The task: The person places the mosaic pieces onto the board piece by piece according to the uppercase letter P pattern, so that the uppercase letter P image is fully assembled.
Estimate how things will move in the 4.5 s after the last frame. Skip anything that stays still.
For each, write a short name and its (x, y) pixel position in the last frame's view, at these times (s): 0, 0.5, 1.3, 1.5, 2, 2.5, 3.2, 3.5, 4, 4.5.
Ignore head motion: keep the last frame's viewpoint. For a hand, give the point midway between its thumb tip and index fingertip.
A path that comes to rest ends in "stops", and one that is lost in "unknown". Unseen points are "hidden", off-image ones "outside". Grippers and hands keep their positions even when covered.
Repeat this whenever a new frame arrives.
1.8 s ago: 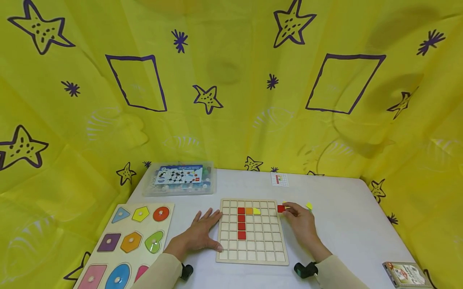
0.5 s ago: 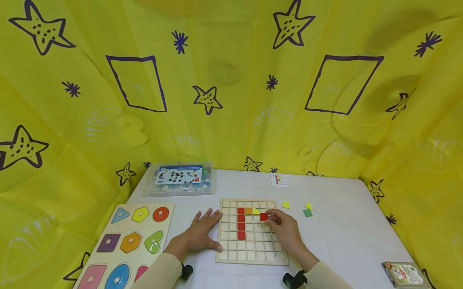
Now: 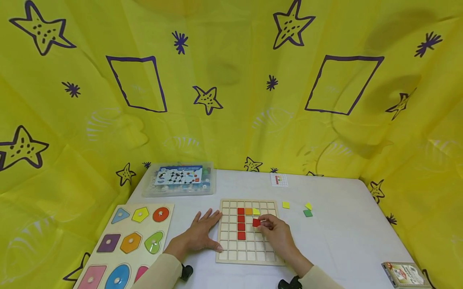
red square tile: (256, 222) (248, 232) (242, 243) stops
right hand: (261, 225) (252, 234) (247, 245) (246, 246) (246, 248) (246, 247) (251, 235) (258, 226) (280, 214) (298, 211)

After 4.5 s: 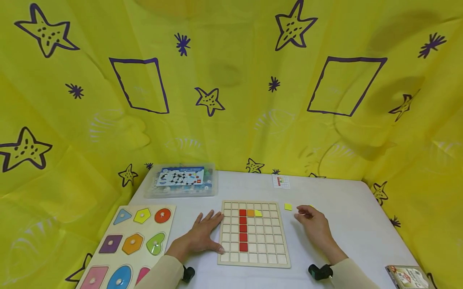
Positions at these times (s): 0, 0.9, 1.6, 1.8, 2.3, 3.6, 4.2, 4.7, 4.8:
green square tile: (309, 215) (308, 215) (305, 215) (304, 215) (302, 213) (273, 212) (259, 219) (254, 226) (253, 227)
right hand: (301, 213) (316, 219) (312, 218) (311, 218) (310, 214) (280, 213) (266, 221) (260, 227) (259, 228)

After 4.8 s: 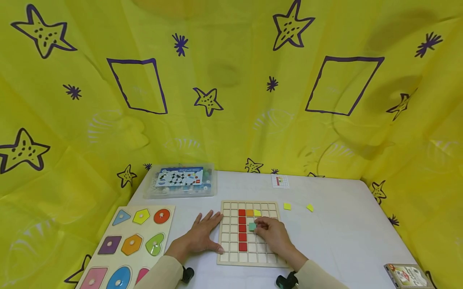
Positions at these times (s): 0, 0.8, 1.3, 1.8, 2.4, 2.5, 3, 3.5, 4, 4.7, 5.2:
right hand: (258, 228) (256, 230) (256, 230) (257, 229) (259, 224) (260, 223) (267, 217) (283, 211) (308, 204) (312, 210) (309, 214)

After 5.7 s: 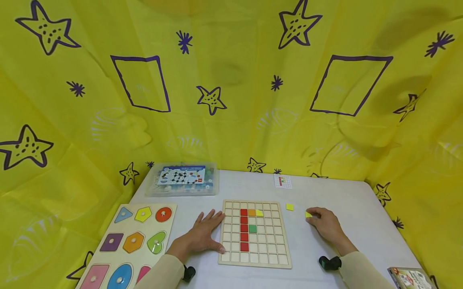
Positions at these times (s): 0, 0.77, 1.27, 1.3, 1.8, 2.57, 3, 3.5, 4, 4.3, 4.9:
yellow quarter-circle tile: (308, 214) (308, 213) (308, 212) (308, 212) (308, 212) (308, 211) (307, 211) (297, 208) (283, 207) (275, 210) (265, 224)
right hand: (312, 216) (313, 216) (313, 214) (313, 214) (313, 214) (312, 213) (311, 212) (301, 210) (287, 208) (278, 210) (267, 225)

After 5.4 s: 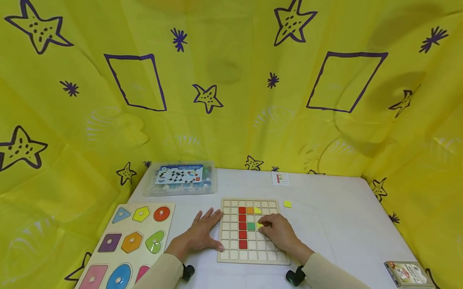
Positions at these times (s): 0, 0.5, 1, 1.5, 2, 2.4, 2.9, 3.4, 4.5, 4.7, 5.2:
right hand: (262, 228) (262, 229) (262, 229) (263, 229) (262, 223) (266, 224) (269, 222) (266, 225) (264, 220) (267, 214) (288, 198)

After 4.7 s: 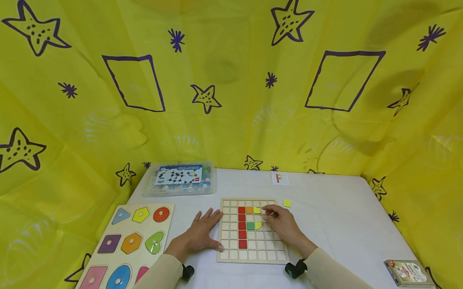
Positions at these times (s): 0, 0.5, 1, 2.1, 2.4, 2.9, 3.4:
yellow square tile: (287, 203) (287, 203) (287, 203) (284, 199) (277, 200) (261, 210) hidden
right hand: (267, 214) (287, 198) (293, 202) (290, 200) (282, 201) (266, 211) unknown

